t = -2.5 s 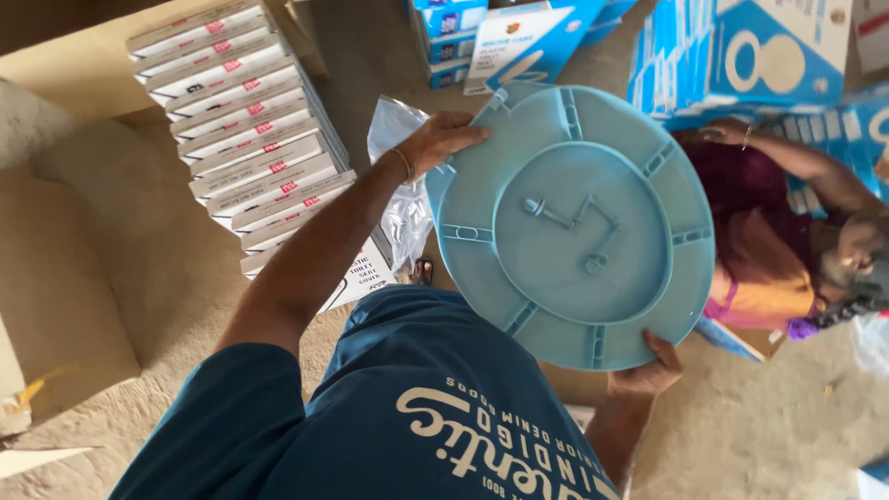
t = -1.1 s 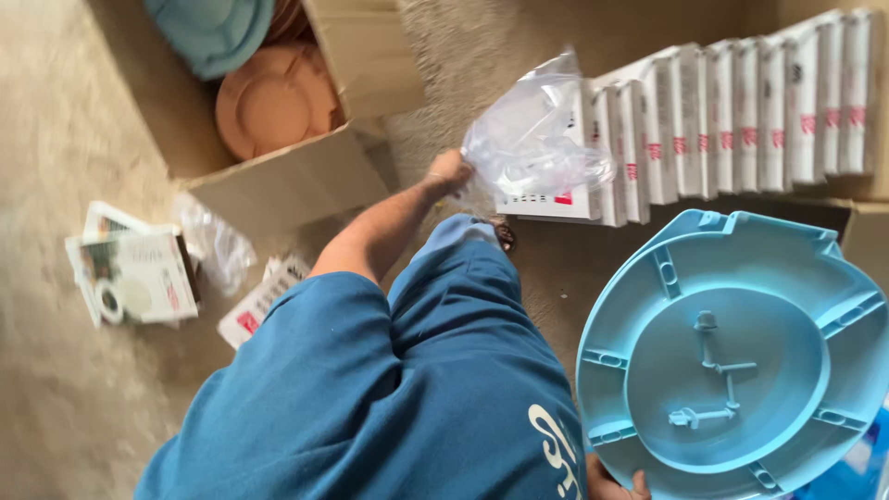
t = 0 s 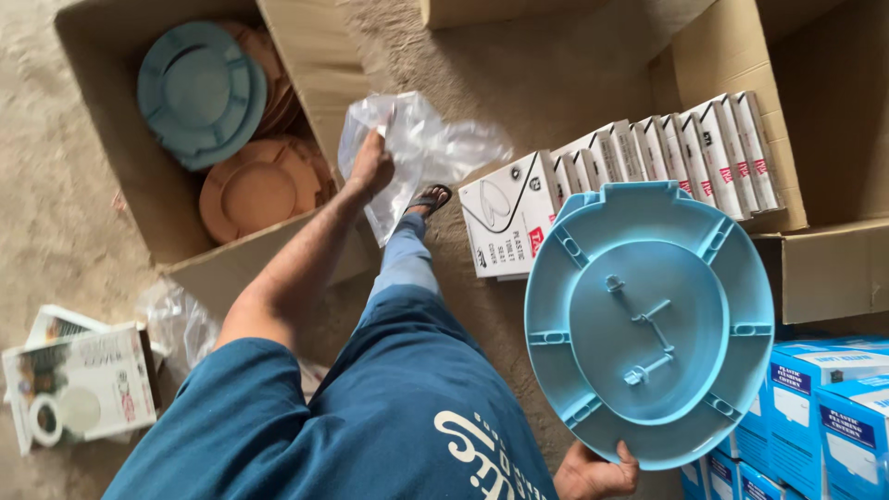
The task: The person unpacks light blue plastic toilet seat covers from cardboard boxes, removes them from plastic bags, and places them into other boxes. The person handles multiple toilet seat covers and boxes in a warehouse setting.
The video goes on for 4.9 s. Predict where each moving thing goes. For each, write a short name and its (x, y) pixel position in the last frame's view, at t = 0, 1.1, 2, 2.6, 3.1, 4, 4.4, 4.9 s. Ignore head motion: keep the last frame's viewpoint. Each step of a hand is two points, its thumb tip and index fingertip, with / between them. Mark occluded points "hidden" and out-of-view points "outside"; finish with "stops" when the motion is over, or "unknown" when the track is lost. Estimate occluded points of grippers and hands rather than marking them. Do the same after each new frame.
light blue toilet seat with lid: (649, 326) (603, 325) outside outside outside outside outside (532, 456)
clear plastic bag: (414, 153) outside hidden hidden hidden hidden hidden hidden
light blue plastic hinge bolt: (631, 308) (592, 307) outside outside outside outside outside outside
light blue plastic hinge bolt: (657, 360) (593, 354) outside outside outside outside outside hidden
left hand: (381, 154)/(385, 126) (625, 163)/(617, 185) (542, 435)/(546, 428) outside outside outside outside outside
right hand: (626, 446)/(628, 419) (518, 446)/(549, 442) outside outside outside outside outside outside

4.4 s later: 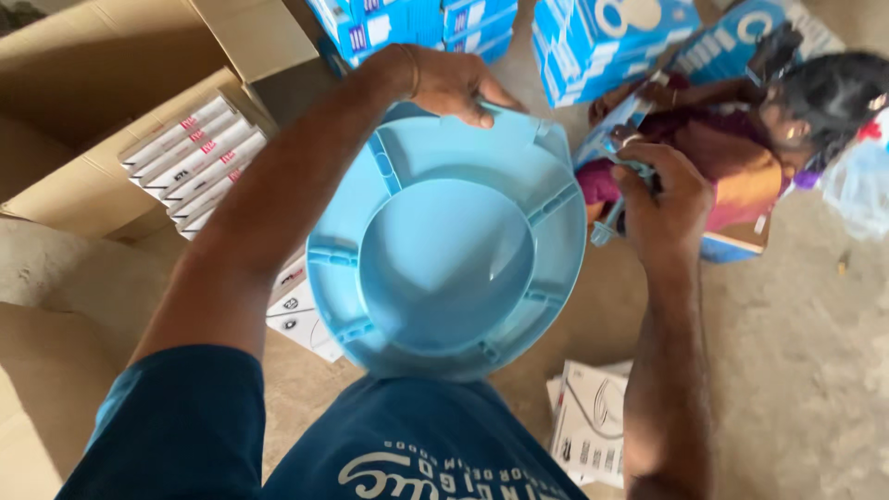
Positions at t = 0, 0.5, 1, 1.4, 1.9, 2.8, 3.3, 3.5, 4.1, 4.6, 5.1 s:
light blue toilet seat with lid: (447, 250) (441, 278) (443, 299) (448, 308) (431, 314) (459, 309) (471, 311) stops
light blue plastic hinge bolt: (632, 167) (535, 171) (527, 193) (528, 205) (510, 218) (546, 254) (567, 276) (565, 271) (558, 272) stops
light blue plastic hinge bolt: (607, 225) hidden hidden hidden hidden (509, 173) (516, 196) (459, 154) (454, 173) (461, 190) (482, 208)
left hand: (490, 132)/(523, 113) (470, 171)/(490, 162) (476, 192)/(492, 182) (480, 202)/(493, 193) (467, 207)/(479, 199) (510, 176)/(503, 196) (519, 178)/(517, 190) (482, 143)/(474, 147) (459, 191)/(450, 194) (462, 191)/(461, 188) (482, 202)/(472, 208)
right hand: (620, 170)/(628, 150) (532, 175)/(534, 164) (524, 196)/(525, 184) (529, 207)/(528, 201) (514, 211)/(517, 202) (502, 182)/(508, 176) (523, 211)/(524, 204) (522, 214)/(524, 217) (518, 227)/(513, 224) (513, 229)/(506, 219) (513, 223)/(505, 213)

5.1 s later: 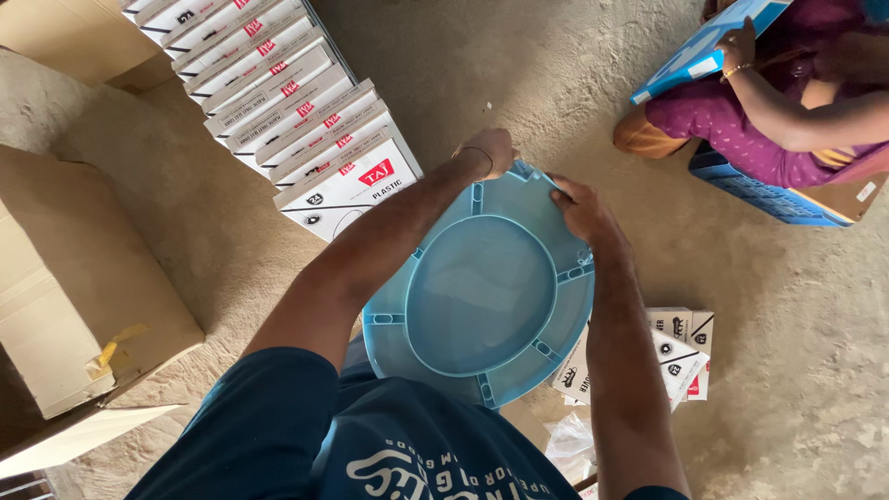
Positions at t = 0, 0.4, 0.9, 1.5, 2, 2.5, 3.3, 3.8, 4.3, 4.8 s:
light blue toilet seat with lid: (481, 289) (483, 289) (486, 293) (489, 292) (485, 290) (479, 283) (475, 287) (471, 282) (501, 262) (531, 177)
light blue plastic hinge bolt: (585, 257) (589, 262) (594, 271) (598, 274) hidden hidden hidden hidden (629, 255) (598, 286)
light blue plastic hinge bolt: (515, 158) (522, 163) (539, 169) (549, 166) (556, 170) (503, 164) (525, 161) (559, 124) (621, 134) (705, 225)
left hand: (517, 152)/(504, 154) (524, 151)/(506, 158) (543, 156)/(524, 162) (543, 159)/(543, 150) (557, 155)/(544, 141) (511, 152)/(535, 149) (520, 169)/(540, 161) (550, 134)/(534, 144) (508, 161)/(500, 151) (410, 132)/(407, 116)
right hand: (553, 192)/(545, 176) (557, 194)/(549, 177) (566, 197)/(562, 176) (575, 194)/(573, 178) (576, 190)/(575, 175) (567, 186)/(569, 172) (562, 193)/(564, 177) (552, 186)/(554, 170) (603, 194)/(593, 185) (650, 233)/(627, 217)

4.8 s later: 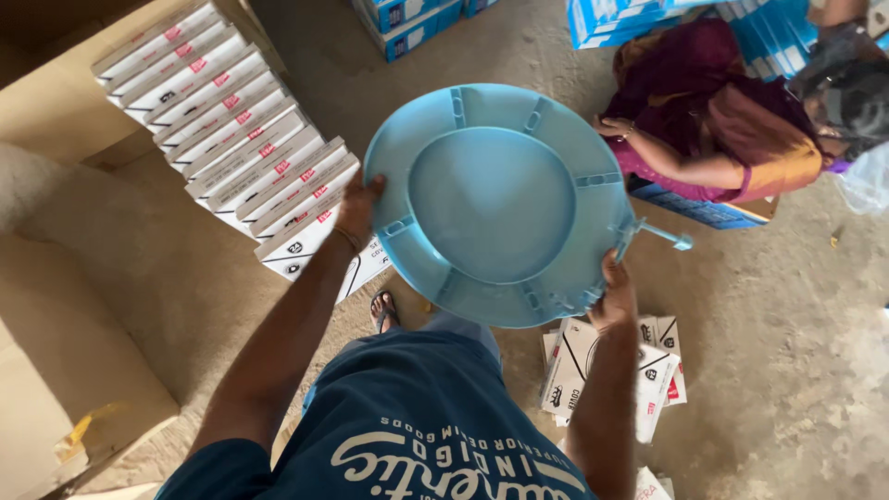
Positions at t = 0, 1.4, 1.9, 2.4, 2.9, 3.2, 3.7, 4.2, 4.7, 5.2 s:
light blue toilet seat with lid: (497, 206) (618, 220) (583, 184) outside outside outside outside outside outside (573, 81)
light blue plastic hinge bolt: (660, 233) (532, 7) hidden hidden hidden hidden hidden hidden hidden hidden
left hand: (384, 173)/(382, 161) (487, 74)/(480, 55) (417, 68)/(447, 76) outside outside outside outside outside outside (382, 55)/(424, 49)
right hand: (613, 248)/(593, 238) (621, 213)/(595, 181) (635, 196)/(590, 155) (706, 62)/(624, 17) outside outside outside outside outside (700, 158)/(752, 129)

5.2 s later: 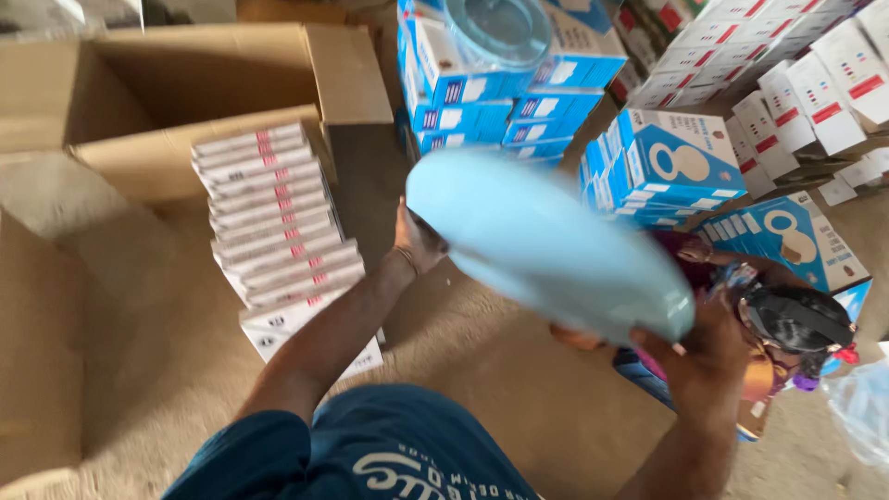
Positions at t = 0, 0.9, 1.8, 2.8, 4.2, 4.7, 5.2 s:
light blue toilet seat with lid: (550, 247) (560, 264) (575, 135) (538, 116) (499, 24) stops
light blue plastic hinge bolt: hidden (533, 150) outside outside outside stops
light blue plastic hinge bolt: hidden (597, 118) outside outside outside stops
left hand: (411, 201)/(446, 203) (499, 195)/(513, 167) (539, 35)/(532, 23) (498, 35)/(512, 33) (490, 153)/(500, 152) (470, 163)/(466, 169) (467, 178)/(459, 192)
right hand: (638, 326)/(676, 310) (636, 329)/(631, 315) (635, 159)/(631, 156) (599, 109)/(596, 116) (559, 290)/(566, 297) (564, 272)/(561, 271) (705, 209)/(673, 201)

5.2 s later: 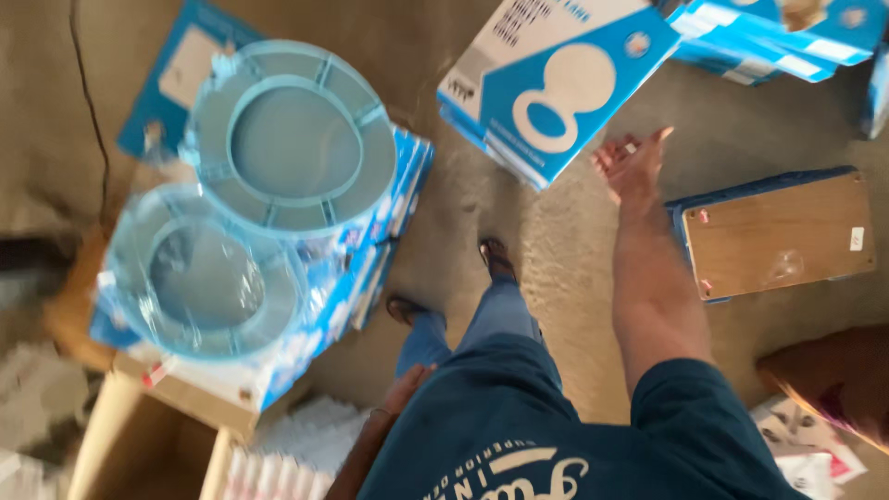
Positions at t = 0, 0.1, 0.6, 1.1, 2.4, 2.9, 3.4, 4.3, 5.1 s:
left hand: (436, 371)/(444, 381) (441, 373)/(450, 385) (457, 387)/(476, 392) outside outside outside outside outside outside
right hand: (673, 128)/(626, 136) (691, 113)/(639, 117) (540, 131)/(523, 158) (435, 346)/(443, 340) outside outside outside outside outside

